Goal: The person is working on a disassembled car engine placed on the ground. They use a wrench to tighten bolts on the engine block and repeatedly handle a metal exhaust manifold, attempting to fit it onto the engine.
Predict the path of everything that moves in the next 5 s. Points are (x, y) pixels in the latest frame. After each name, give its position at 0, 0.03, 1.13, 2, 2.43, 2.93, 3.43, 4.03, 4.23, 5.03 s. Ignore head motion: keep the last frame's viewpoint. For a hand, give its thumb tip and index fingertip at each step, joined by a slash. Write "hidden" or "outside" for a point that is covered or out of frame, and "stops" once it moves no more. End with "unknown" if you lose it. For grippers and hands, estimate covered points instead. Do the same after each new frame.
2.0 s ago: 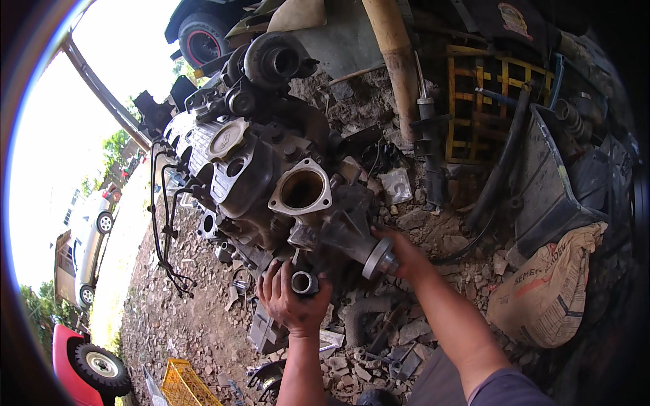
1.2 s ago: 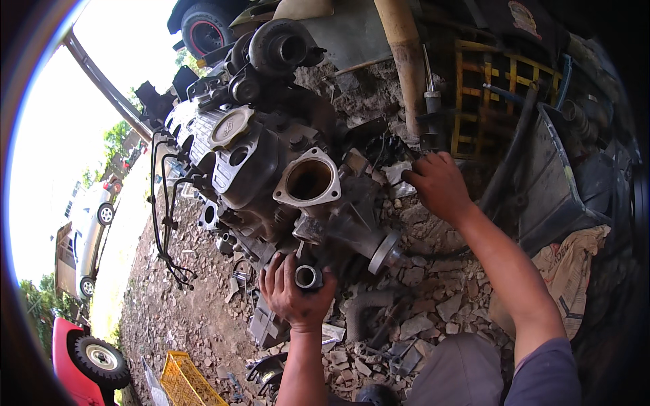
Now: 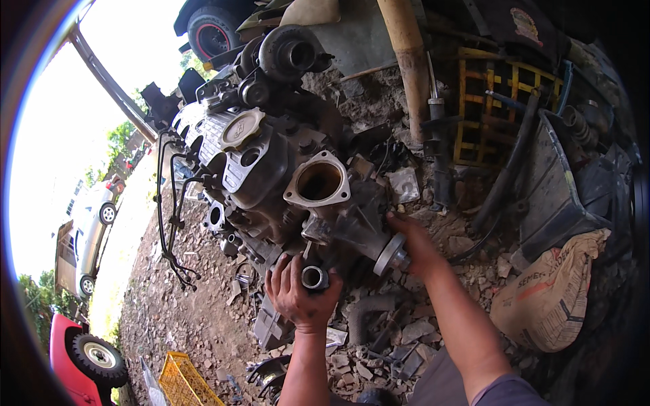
left hand: (327, 271)/(298, 253) (327, 270)/(298, 254) (325, 274)/(293, 255) (324, 272)/(294, 254) (328, 270)/(298, 254) (327, 271)/(297, 254) (324, 272)/(294, 254) (348, 261)/(317, 244) (355, 266)/(317, 243) (343, 266)/(315, 248)
right hand: (390, 214)/(379, 216) (390, 213)/(379, 215) (384, 220)/(373, 225) (396, 227)/(383, 222) (397, 214)/(383, 212) (384, 221)/(366, 225) (411, 211)/(411, 209) (412, 183)/(406, 189) (411, 178)/(397, 185) (405, 181)/(403, 185)

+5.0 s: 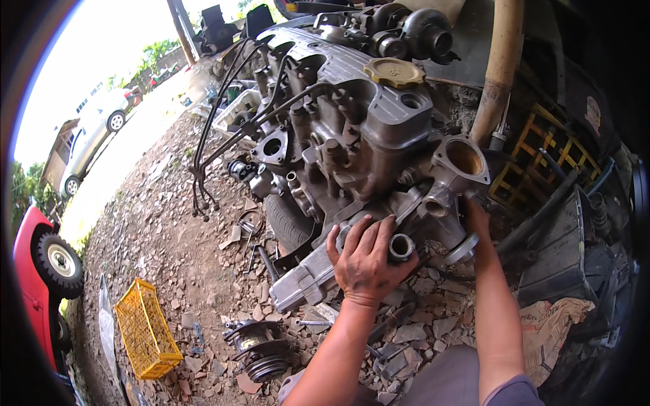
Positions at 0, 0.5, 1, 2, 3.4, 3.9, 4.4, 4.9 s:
left hand: (407, 246)/(391, 219) (399, 247)/(384, 220) (387, 247)/(370, 218) (390, 247)/(373, 218) (390, 245)/(372, 217) stops
right hand: (462, 192)/(456, 195) (453, 195)/(448, 201) (441, 223)/(429, 218) (439, 220)/(426, 216) (472, 228)/(467, 223) (447, 219)/(432, 214) (456, 221)/(454, 214) (465, 209)/(456, 213)

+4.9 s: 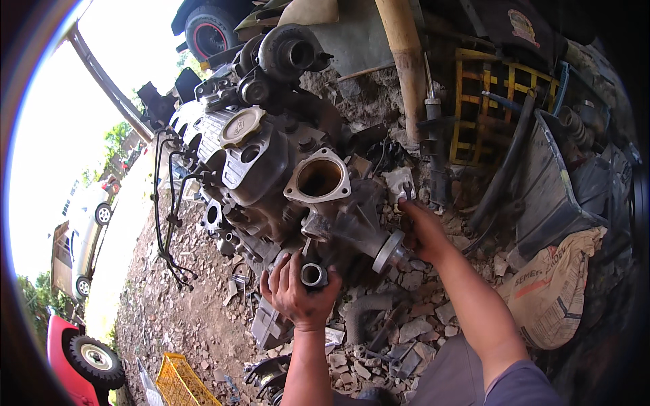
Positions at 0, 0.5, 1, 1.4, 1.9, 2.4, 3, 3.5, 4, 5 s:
small metal wrench: (408, 196) (390, 206) hidden hidden hidden hidden hidden (411, 172) hidden hidden
left hand: (325, 269)/(296, 252) (332, 268)/(299, 253) (338, 266)/(310, 251) (341, 263)/(314, 249) (343, 261)/(315, 247) (327, 269)/(296, 251) stops
right hand: (404, 200)/(399, 206) (388, 185)/(387, 200) (393, 186)/(389, 199) (403, 187)/(397, 192) (402, 187)/(402, 183) (390, 225)/(380, 222) (387, 213)/(377, 209) (419, 192)/(404, 184) (386, 220)/(380, 212) (390, 217)/(375, 217)

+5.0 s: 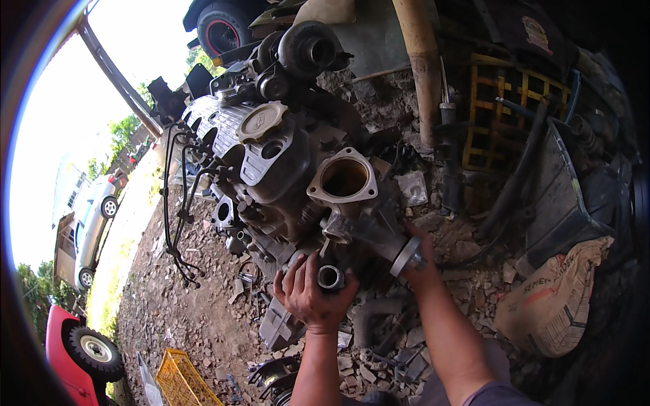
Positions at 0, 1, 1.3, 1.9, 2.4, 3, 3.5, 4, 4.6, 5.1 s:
small metal wrench: hidden hidden hidden hidden (424, 163) hidden hidden (420, 206) (417, 197) (413, 189)
left hand: (342, 270)/(314, 252) (331, 271)/(303, 252) (328, 272)/(300, 252) (331, 273)/(301, 253) (336, 271)/(307, 253) (336, 271)/(306, 250) (339, 272)/(311, 251) (339, 269)/(312, 244) stops
right hand: (403, 220)/(388, 220) (402, 222)/(395, 215) (390, 226)/(384, 219) (390, 216)/(382, 213) (427, 189)/(421, 188) (401, 188)/(395, 202) (403, 192)/(399, 203) (411, 206)/(403, 205) (400, 213)/(389, 213) (402, 187)/(393, 194)

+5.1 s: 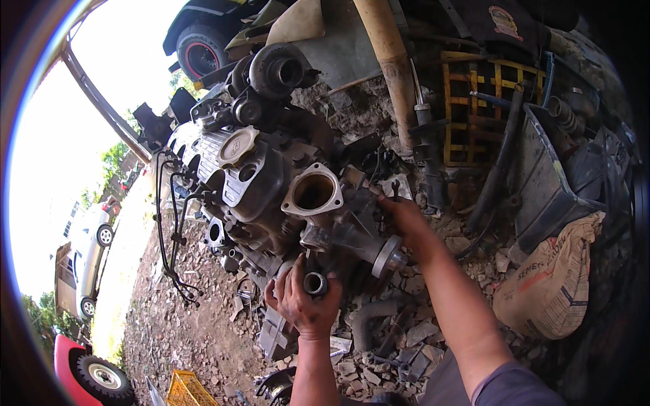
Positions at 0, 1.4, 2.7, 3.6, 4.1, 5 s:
small metal wrench: (395, 193) (404, 197) (435, 267) (421, 335) (424, 337) (424, 339)
left hand: (329, 275)/(302, 256) (328, 275)/(301, 255) (329, 268)/(300, 249) (325, 261)/(296, 248) (319, 263)/(296, 244) (330, 259)/(301, 243)
right hand: (384, 192)/(377, 200) (389, 200)/(388, 204) (443, 275)/(437, 272) (426, 337)/(424, 334) stops

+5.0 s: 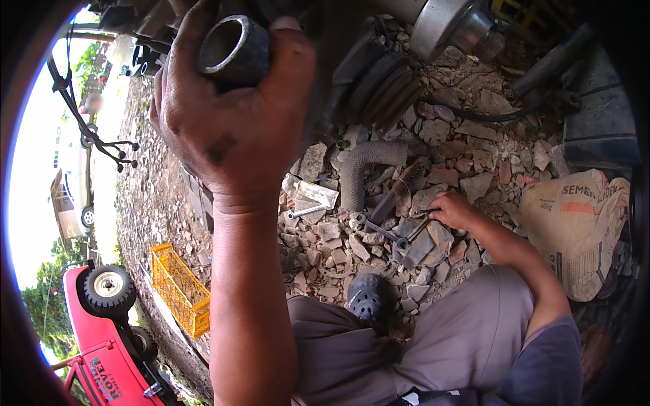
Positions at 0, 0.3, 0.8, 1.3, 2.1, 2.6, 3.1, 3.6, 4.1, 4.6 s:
small metal wrench: (428, 211) (426, 213) (437, 190) (462, 108) (428, 67) (397, 38) outside (406, 17) hidden hidden
left hand: (289, 21)/(228, 3) (285, 20)/(212, 10) (270, 29)/(210, 9) (278, 59)/(210, 26) (266, 76)/(205, 52) (269, 79)/(205, 57) (271, 79)/(211, 45) (281, 68)/(217, 39) (254, 85)/(195, 57) (247, 88)/(189, 63)
right hand: (431, 217)/(431, 210) (431, 218)/(431, 211) (436, 198)/(438, 193) (475, 128)/(464, 112) (380, 60)/(367, 43) (389, 47)/(378, 32) outside (380, 14)/(385, 4) (370, 64)/(371, 53) (368, 51)/(356, 38)

